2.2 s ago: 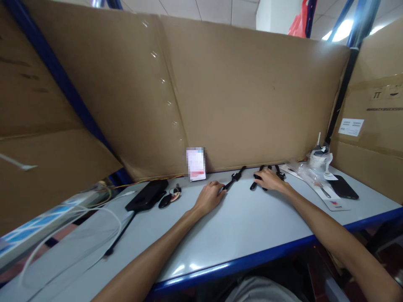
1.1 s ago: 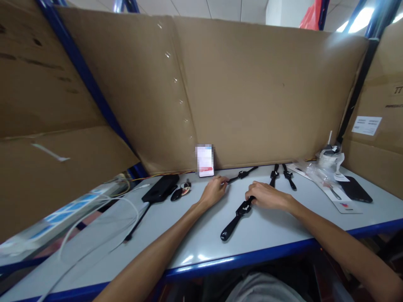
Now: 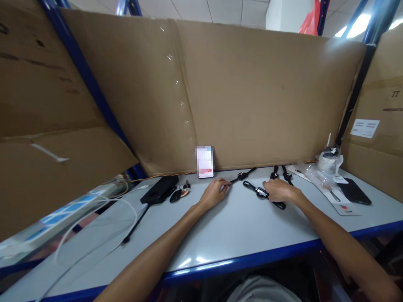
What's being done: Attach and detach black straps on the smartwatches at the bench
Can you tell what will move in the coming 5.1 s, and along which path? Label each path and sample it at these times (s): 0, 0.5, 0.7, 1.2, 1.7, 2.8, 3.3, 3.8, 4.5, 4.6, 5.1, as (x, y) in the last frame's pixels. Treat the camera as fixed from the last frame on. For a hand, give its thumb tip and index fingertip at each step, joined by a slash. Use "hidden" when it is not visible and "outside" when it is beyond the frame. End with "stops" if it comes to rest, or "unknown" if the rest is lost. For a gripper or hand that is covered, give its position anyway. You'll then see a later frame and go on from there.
black smartwatch: (261, 193) (255, 183) (252, 182) (248, 181) (245, 181) stops
black smartwatch: (275, 174) (275, 174) (275, 174) (275, 174) (275, 174) (266, 200) (255, 195) (251, 186) (250, 184) stops
left hand: (227, 186)/(232, 184) (232, 188)/(235, 184) (232, 189)/(235, 182) (233, 191)/(234, 180) (231, 189)/(236, 182) (228, 183)/(232, 175) (231, 184)/(233, 177) (231, 183)/(233, 176) (230, 183)/(231, 176) (230, 183)/(230, 175) (259, 177)/(247, 170)
right hand: (273, 196)/(267, 194) (247, 200)/(243, 198) (250, 190)/(245, 187) (254, 188)/(251, 185) (245, 189)/(247, 182) (274, 204)/(266, 198) (263, 194)/(260, 194) (256, 187)/(258, 185) (263, 175)/(265, 175) (273, 167)/(275, 167) (289, 170)/(290, 172)

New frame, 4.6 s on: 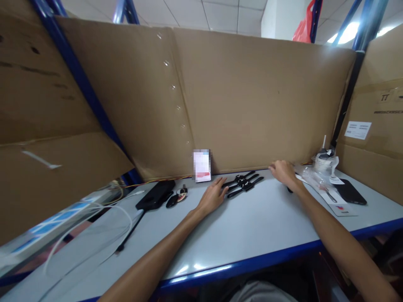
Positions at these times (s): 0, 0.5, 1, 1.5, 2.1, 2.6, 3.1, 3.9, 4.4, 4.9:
black smartwatch: (239, 178) (238, 176) (240, 177) (242, 176) (243, 176) (243, 176) (243, 175) (244, 175) (245, 171) (245, 171)
left hand: (228, 187)/(227, 179) (257, 180)/(245, 173) (258, 181)/(245, 175) (256, 183)/(248, 176) (256, 184)/(249, 176) (241, 184)/(234, 175) (237, 187)/(238, 179) (255, 182)/(247, 170) (256, 182)/(247, 171) (258, 176)/(250, 169)
right hand: (270, 169)/(272, 170) (287, 172)/(288, 174) stops

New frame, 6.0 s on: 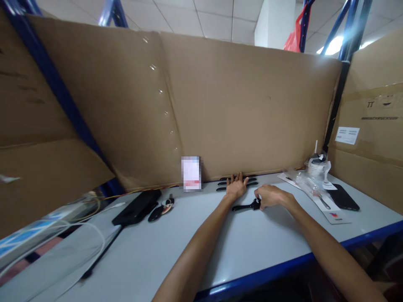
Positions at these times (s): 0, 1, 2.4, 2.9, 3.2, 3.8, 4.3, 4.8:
black smartwatch: (256, 204) (240, 204) (239, 205) (241, 205) (238, 206) (241, 205) stops
left hand: (248, 179)/(243, 174) (240, 210)/(239, 206) stops
right hand: (263, 211)/(258, 202) (243, 204)/(246, 201) (243, 202)/(242, 202) (244, 197)/(242, 197) (241, 203)/(239, 202) (248, 199)/(243, 204) stops

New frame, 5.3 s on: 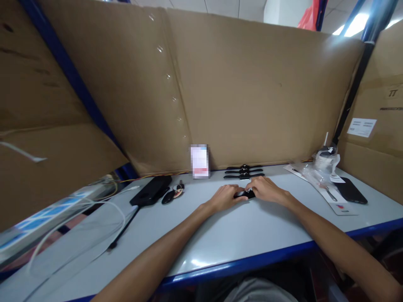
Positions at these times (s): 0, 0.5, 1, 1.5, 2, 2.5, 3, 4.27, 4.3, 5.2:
black smartwatch: (249, 194) (250, 194) (249, 194) (250, 194) (250, 194) (251, 194) (251, 194) (261, 196) (261, 196) (278, 180)
small gray square watch cover: hidden hidden hidden hidden (251, 188) (260, 173) (264, 181) (258, 185) stops
left hand: (248, 198)/(246, 194) (248, 198)/(246, 194) (249, 198)/(246, 193) (248, 199)/(249, 191) (248, 200)/(247, 191) (247, 199)/(248, 192) (247, 199)/(248, 193) (242, 182)/(243, 190) (242, 182)/(243, 190) (243, 185)/(244, 185)
right hand: (257, 188)/(247, 191) (255, 186)/(248, 188) (248, 186)/(247, 189) (260, 182)/(258, 182) (249, 192)/(252, 192) (260, 170)/(263, 175) (266, 177)/(269, 181) (270, 203)/(273, 196) (270, 203)/(272, 196) (275, 189)/(283, 186)

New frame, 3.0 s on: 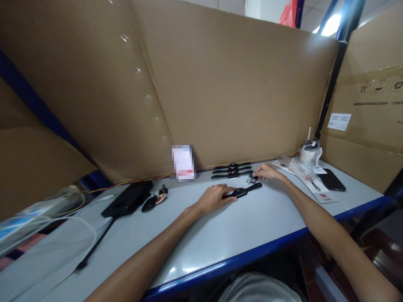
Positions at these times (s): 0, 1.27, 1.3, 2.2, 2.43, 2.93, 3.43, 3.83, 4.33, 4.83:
black smartwatch: (233, 175) (233, 175) (233, 175) (233, 175) (233, 175) (233, 175) (229, 175) (217, 186) (215, 190) (231, 199)
black smartwatch: (240, 192) (249, 193) (250, 193) (266, 176) stops
left hand: (236, 197)/(237, 191) (230, 180)/(232, 189) (230, 180)/(232, 189) (231, 184)/(233, 184) (231, 184)/(233, 184) (222, 181)/(226, 172) (223, 179)/(228, 176) (205, 190)/(211, 190) (214, 196)/(212, 191) (227, 204)/(232, 195)
right hand: (255, 174)/(258, 177) (259, 199)/(261, 192) (259, 198)/(261, 192) (264, 184)/(271, 181) (264, 175)/(267, 175) (303, 131)/(315, 108) (238, 169)/(238, 168) (242, 185)/(239, 188) (241, 181)/(240, 178) (240, 179)/(238, 178)

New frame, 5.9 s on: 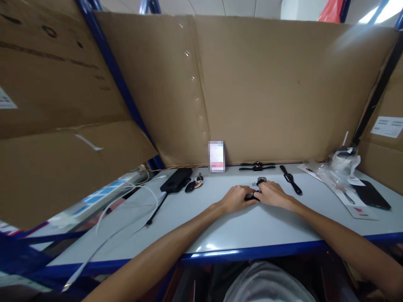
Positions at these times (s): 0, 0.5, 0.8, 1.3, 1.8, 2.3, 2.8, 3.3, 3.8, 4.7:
right hand: (256, 193)/(260, 193) (255, 193)/(260, 195) (257, 195)/(257, 193) (263, 185)/(263, 187) (264, 192)/(256, 196) stops

